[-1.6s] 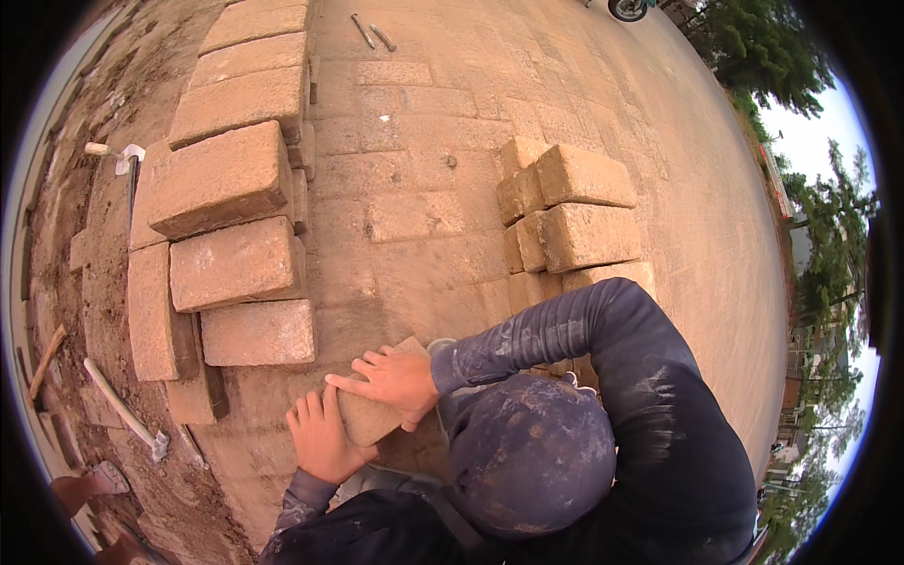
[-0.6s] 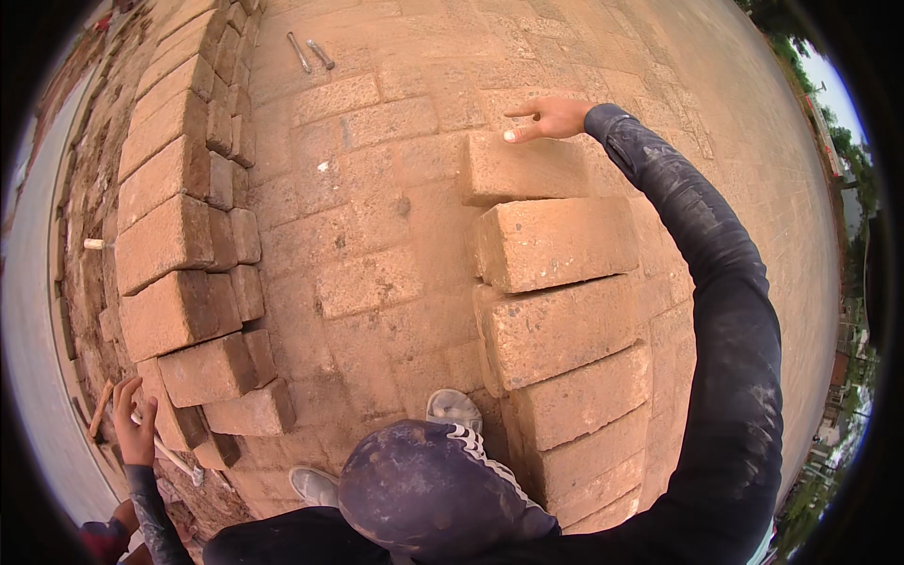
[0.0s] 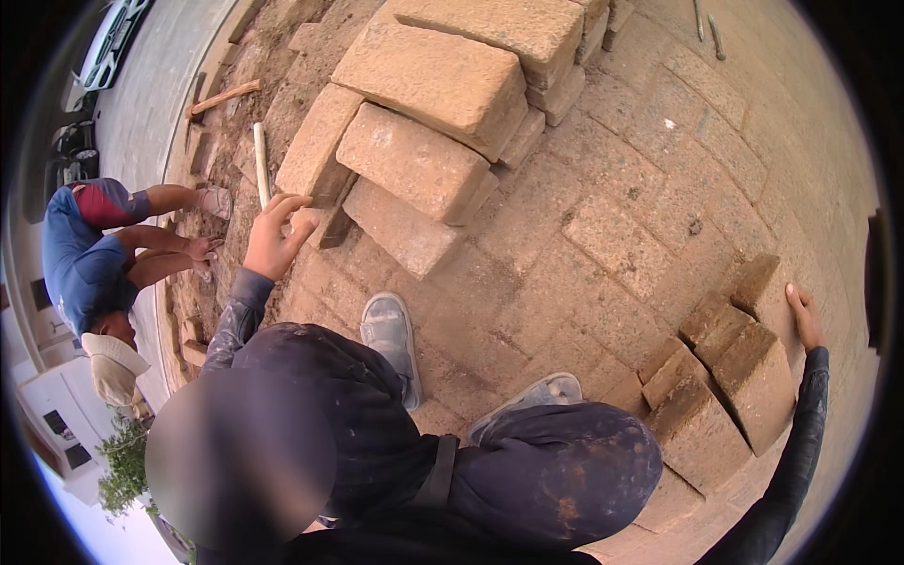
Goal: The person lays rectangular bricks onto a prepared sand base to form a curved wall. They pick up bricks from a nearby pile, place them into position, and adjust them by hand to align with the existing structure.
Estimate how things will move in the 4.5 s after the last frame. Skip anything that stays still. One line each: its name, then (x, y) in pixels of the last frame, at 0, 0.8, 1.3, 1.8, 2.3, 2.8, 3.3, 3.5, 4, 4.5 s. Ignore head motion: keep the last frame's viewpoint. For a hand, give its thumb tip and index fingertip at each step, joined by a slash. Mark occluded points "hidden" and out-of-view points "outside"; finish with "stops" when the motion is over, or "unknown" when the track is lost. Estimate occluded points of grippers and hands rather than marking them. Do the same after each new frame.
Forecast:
tan rectangular brick: (770, 294) (749, 280) stops
tan rectangular brick: (321, 144) (330, 153) (259, 261) (427, 185) (813, 330) (779, 315) (789, 334) (784, 321) (794, 316) (794, 316)
tan brick with white specks: (412, 161) (412, 161) (412, 161) (412, 161) (412, 161) (412, 161) (412, 161) (412, 161) (412, 161) (411, 184)
left hand: (314, 221)/(309, 202) (329, 192)/(296, 151) (252, 284)/(247, 223) (384, 250)/(422, 90) (811, 311)/(839, 263) (775, 224)/(754, 224) (784, 255)/(768, 251) (789, 260)/(774, 258) (495, 155)/(465, 158) (369, 189)/(365, 177)
right hand: (790, 286)/(783, 290) (434, 244)/(443, 195) (289, 289)/(259, 222) (523, 264)/(492, 96) (815, 343)/(832, 298) (821, 324)/(806, 304) (828, 336)/(808, 305) (823, 329)/(806, 311) (785, 203)/(785, 172) (441, 243)/(421, 174)

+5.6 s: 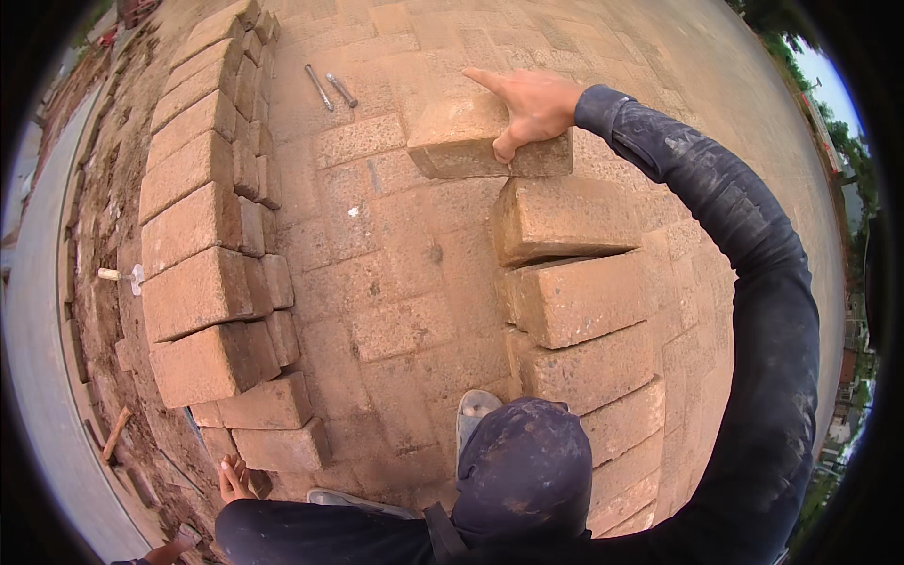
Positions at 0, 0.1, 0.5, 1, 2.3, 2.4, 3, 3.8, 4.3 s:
tan brick with white specks: (487, 138) (485, 137) (509, 153) (529, 179) (507, 171) stops
pale tan rectangular brick: (280, 446) (280, 446) (280, 446) (280, 446) (289, 462) (293, 466) (316, 454) (364, 310) (554, 148)
left hand: (221, 464)/(226, 456) (218, 464)/(224, 458) (178, 484)/(185, 481) (127, 483)/(127, 469) (280, 460)/(273, 473) (284, 466)/(279, 478) (320, 481)/(278, 447) (355, 358)/(305, 280) (531, 134)/(498, 108)
right hand: (511, 155)/(475, 76) (509, 154)/(471, 77) (532, 164)/(478, 110) (506, 174)/(506, 159) (318, 452)/(316, 426) (321, 450)/(316, 423) (352, 462)/(298, 435) (419, 309)/(364, 252) (563, 132)/(561, 109)

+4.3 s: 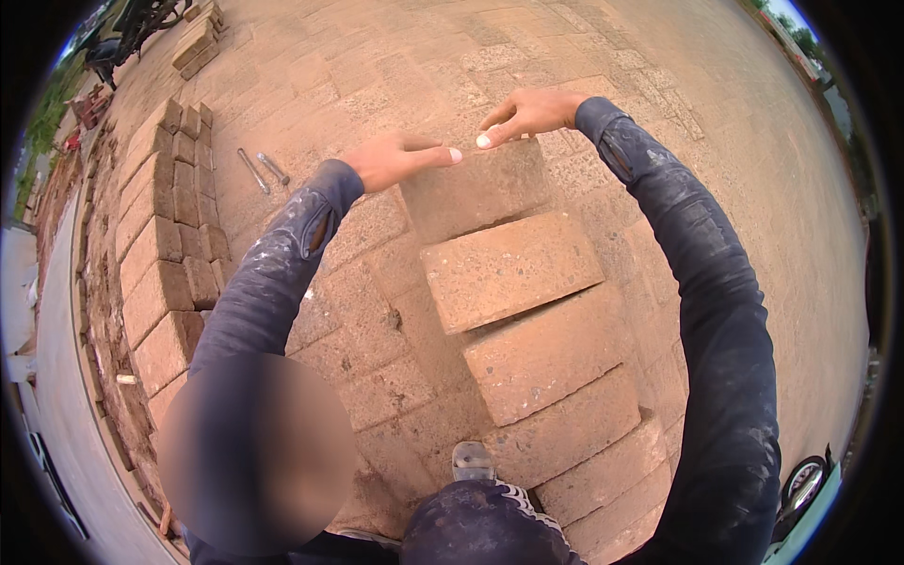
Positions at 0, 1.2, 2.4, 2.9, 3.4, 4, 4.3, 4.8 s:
tan rectangular brick: hidden hidden (279, 524) (304, 550) outside (362, 187) (494, 182) (490, 192)
left hand: (445, 176)/(414, 149) (282, 388)/(276, 362) (283, 543)/(294, 531) (321, 562)/(292, 553) outside/(249, 558) (325, 262)/(279, 144) (450, 171)/(425, 143) (415, 158)/(430, 170)
right hand: (489, 157)/(489, 123) (511, 120)/(514, 99) (255, 544)/(240, 522) (316, 545)/(274, 554) outside/(258, 548) (419, 207)/(311, 122) (503, 144)/(490, 110) (538, 130)/(525, 144)

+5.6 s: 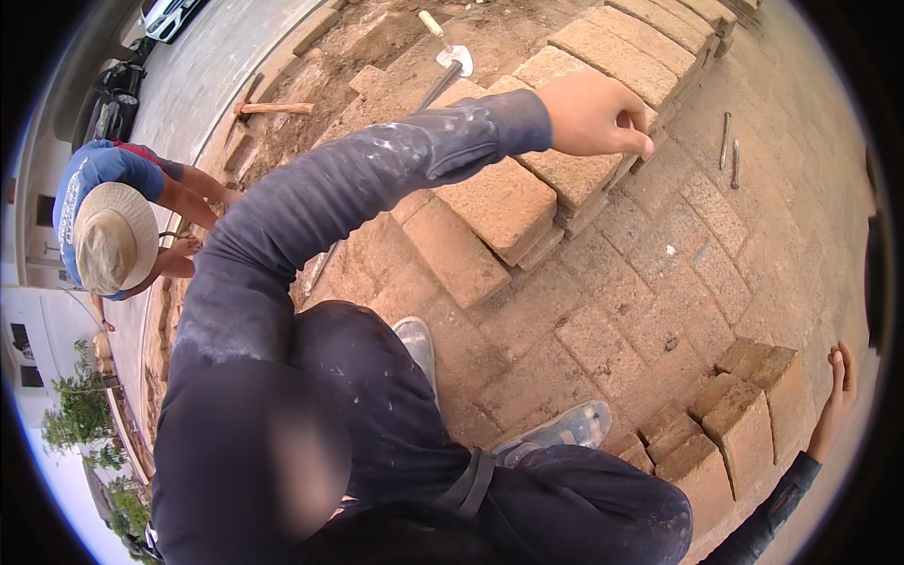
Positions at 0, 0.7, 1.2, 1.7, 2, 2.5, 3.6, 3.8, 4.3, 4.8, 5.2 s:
tan rectangular brick: (501, 206) (458, 191) (615, 285) (811, 290) (784, 343) (772, 342) hidden hidden hidden hidden (771, 302)
tan rectangular brick: (433, 131) (433, 131) (433, 131) (433, 131) (433, 131) (433, 131) (433, 131) (439, 130) (443, 127) (454, 126) (400, 91)
left hand: (640, 154)/(621, 139) (398, 209)/(426, 137) (498, 275)/(583, 194) (769, 275)/(803, 244) (772, 310)/(772, 277) (765, 303)/(749, 286) (425, 172)/(382, 142) (425, 164)/(386, 136) (424, 167)/(412, 111) (433, 174)/(414, 117) (380, 130)/(388, 65)
right hand: (832, 353)/(832, 341) (455, 237)/(455, 155) (584, 335)/(612, 216) (785, 320)/(806, 251) (772, 346)/(780, 322) (772, 336)/(768, 340) (611, 230)/(622, 177) (589, 249)/(606, 195) (523, 208)/(530, 163) (467, 152)/(428, 115) (433, 120)/(408, 73)

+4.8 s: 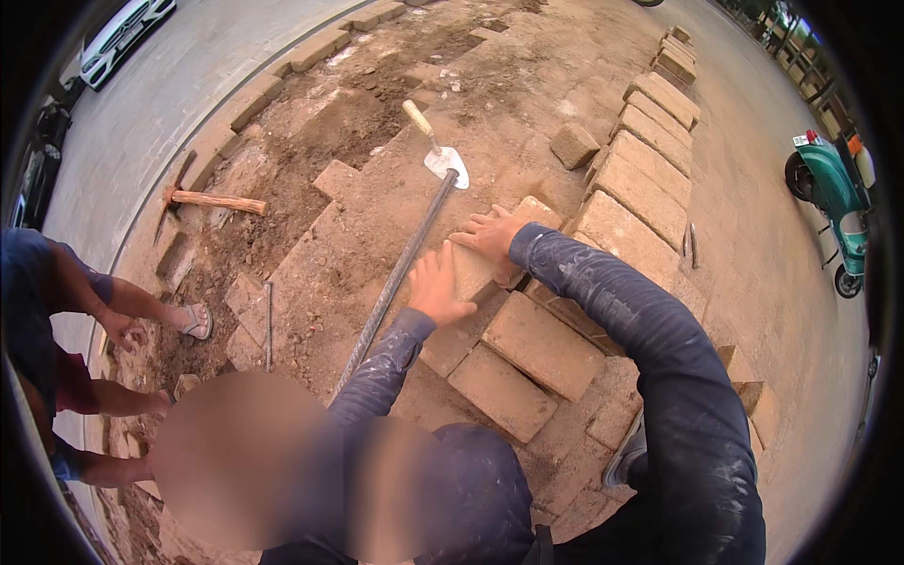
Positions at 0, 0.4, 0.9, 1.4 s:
tan rectangular brick: (487, 251) (460, 226) (740, 264) (756, 374)
left hand: (471, 307)/(443, 239) (440, 275)/(451, 193) (728, 282)/(766, 225) (753, 370)/(764, 346)
right hand: (507, 282)/(454, 236) (488, 258)/(460, 198) (735, 292)/(742, 228) (762, 383)/(761, 358)

